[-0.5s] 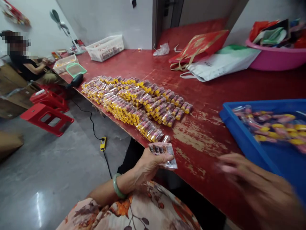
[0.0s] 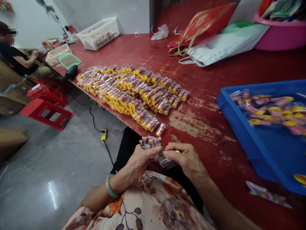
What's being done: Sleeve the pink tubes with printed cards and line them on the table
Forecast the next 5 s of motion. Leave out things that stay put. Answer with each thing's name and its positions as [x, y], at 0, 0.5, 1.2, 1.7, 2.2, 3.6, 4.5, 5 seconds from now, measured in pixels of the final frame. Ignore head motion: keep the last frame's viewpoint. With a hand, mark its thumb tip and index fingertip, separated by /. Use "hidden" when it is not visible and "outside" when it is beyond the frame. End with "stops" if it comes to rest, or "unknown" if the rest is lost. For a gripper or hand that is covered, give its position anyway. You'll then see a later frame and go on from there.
stack of printed card sleeves: [152, 144] [154, 136] [153, 135] [154, 136] [149, 135] [159, 142] [160, 145] [162, 141]
pink tube with yellow cap: [172, 153] [180, 154] [178, 156] [175, 156] [169, 155] [168, 147] [170, 149] [174, 145]
left hand: [163, 148]/[160, 144] [163, 139]/[161, 132] [163, 137]/[161, 130] [163, 137]/[162, 134] [160, 137]/[160, 134] [169, 154]/[169, 145] [171, 156]/[172, 149] [174, 154]/[174, 148]
right hand: [163, 152]/[167, 158] [181, 154]/[177, 151] [177, 158]/[176, 153] [175, 160]/[177, 154] [167, 161]/[167, 158] [165, 151]/[174, 141] [175, 161]/[173, 157] [180, 159]/[179, 153]

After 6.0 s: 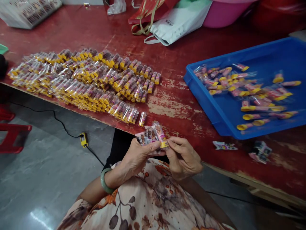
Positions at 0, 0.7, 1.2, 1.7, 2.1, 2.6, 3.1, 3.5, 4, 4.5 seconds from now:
stack of printed card sleeves: [147, 136] [148, 136] [148, 136] [148, 136] [148, 136] [147, 137] [147, 136] [149, 136] [148, 137] [151, 141]
pink tube with yellow cap: [161, 135] [161, 138] [161, 137] [161, 137] [161, 137] [160, 136] [159, 137] [161, 137] [160, 138] [165, 144]
left hand: [162, 143]/[160, 138] [160, 144]/[159, 137] [160, 143]/[159, 137] [161, 143]/[159, 137] [160, 143]/[159, 137] [159, 144]/[158, 138] [158, 142]/[160, 138] [161, 144]/[161, 138] [159, 144]/[162, 141] [164, 150]/[165, 145]
right hand: [168, 145]/[167, 143] [167, 147]/[170, 144] [166, 147]/[163, 143] [165, 146]/[162, 145] [164, 146]/[161, 146] [163, 148]/[162, 145] [166, 148]/[170, 134] [164, 148]/[163, 142] [163, 152]/[169, 134] [166, 136]/[166, 128]

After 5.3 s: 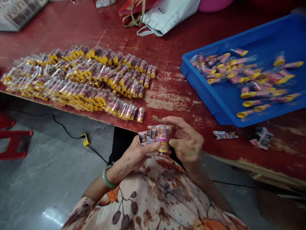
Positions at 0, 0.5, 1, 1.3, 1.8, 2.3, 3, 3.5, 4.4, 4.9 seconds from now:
stack of printed card sleeves: [149, 136] [148, 136] [148, 138] [148, 138] [143, 133] [131, 126] [131, 104] [127, 105] [144, 107] [157, 109]
pink tube with yellow cap: [163, 139] [162, 138] [162, 137] [162, 137] [156, 133] [154, 102] [149, 93] [151, 69] [154, 70] [154, 70]
left hand: [162, 143]/[163, 138] [162, 144]/[161, 137] [163, 146]/[161, 138] [164, 146]/[161, 137] [158, 142]/[158, 134] [140, 123]/[144, 124] [131, 103]/[133, 101] [135, 103]/[134, 103] [159, 112]/[150, 105] [171, 116]/[163, 109]
right hand: [168, 140]/[169, 124] [168, 147]/[165, 144] [168, 149]/[164, 146] [168, 148]/[164, 146] [167, 145]/[166, 135] [152, 99]/[156, 94] [146, 88]/[147, 85] [148, 64]/[150, 66] unknown

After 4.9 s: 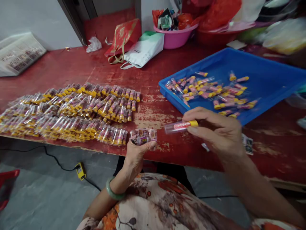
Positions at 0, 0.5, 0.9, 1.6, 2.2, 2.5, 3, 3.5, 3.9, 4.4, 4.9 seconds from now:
stack of printed card sleeves: [143, 136] [141, 137] [143, 141] [147, 143] [150, 147] [151, 149] [152, 149] [151, 152] [151, 151] [149, 149] [130, 144]
pink tube with yellow cap: [182, 126] [169, 152] [170, 153] [161, 150] [161, 149] [162, 150] [164, 149] [164, 150] [164, 149] [161, 147] [150, 142]
left hand: [156, 142]/[148, 134] [152, 136]/[148, 135] [154, 138]/[149, 137] [160, 146]/[155, 144] [165, 156]/[162, 149] [165, 160]/[164, 152] [163, 155]/[164, 153] [166, 161]/[165, 153] [167, 160]/[165, 154] [163, 156]/[162, 151] [141, 143]/[144, 141]
right hand: [187, 131]/[185, 125] [173, 155]/[173, 151] [172, 160]/[177, 157] [163, 160]/[167, 152] [172, 159]/[168, 156] [172, 161]/[169, 162] [173, 163]/[169, 165] [172, 163]/[169, 163] [173, 163]/[169, 164] [169, 161]/[167, 162] [143, 139]/[146, 130]

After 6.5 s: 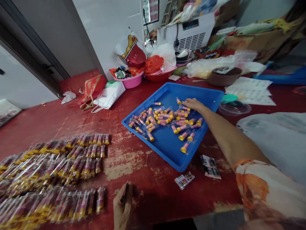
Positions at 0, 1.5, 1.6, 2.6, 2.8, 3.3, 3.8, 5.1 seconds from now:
stack of printed card sleeves: [125, 193] hidden [123, 189] [130, 173] [123, 195] [94, 224] [98, 224] [101, 222]
pink tube with yellow cap: hidden [187, 99] [187, 104] [169, 155] [152, 185] [114, 205] [126, 228] [117, 229]
right hand: [181, 102]/[185, 100] [182, 102]/[185, 98] [182, 104]/[184, 100] [164, 150]/[158, 141] [148, 182]/[143, 167] [101, 209]/[106, 195] [118, 218]/[116, 207] outside/[116, 225]

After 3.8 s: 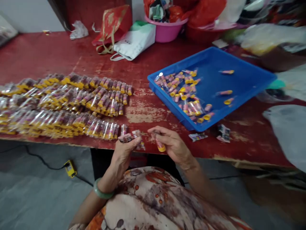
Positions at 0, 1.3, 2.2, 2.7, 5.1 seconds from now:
stack of printed card sleeves: [131, 139] [131, 140] [132, 140] [137, 146] [138, 142]
pink tube with yellow cap: [160, 142] [149, 143] [146, 143] [150, 143] [151, 134]
left hand: [141, 138]/[137, 135] [136, 131]/[135, 132] [145, 139]/[143, 140] [152, 150]/[150, 145] [155, 149]/[152, 140]
right hand: [155, 136]/[149, 131] [153, 150]/[152, 140] [149, 156]/[150, 147] [159, 150]/[157, 151] [145, 138]/[145, 132]

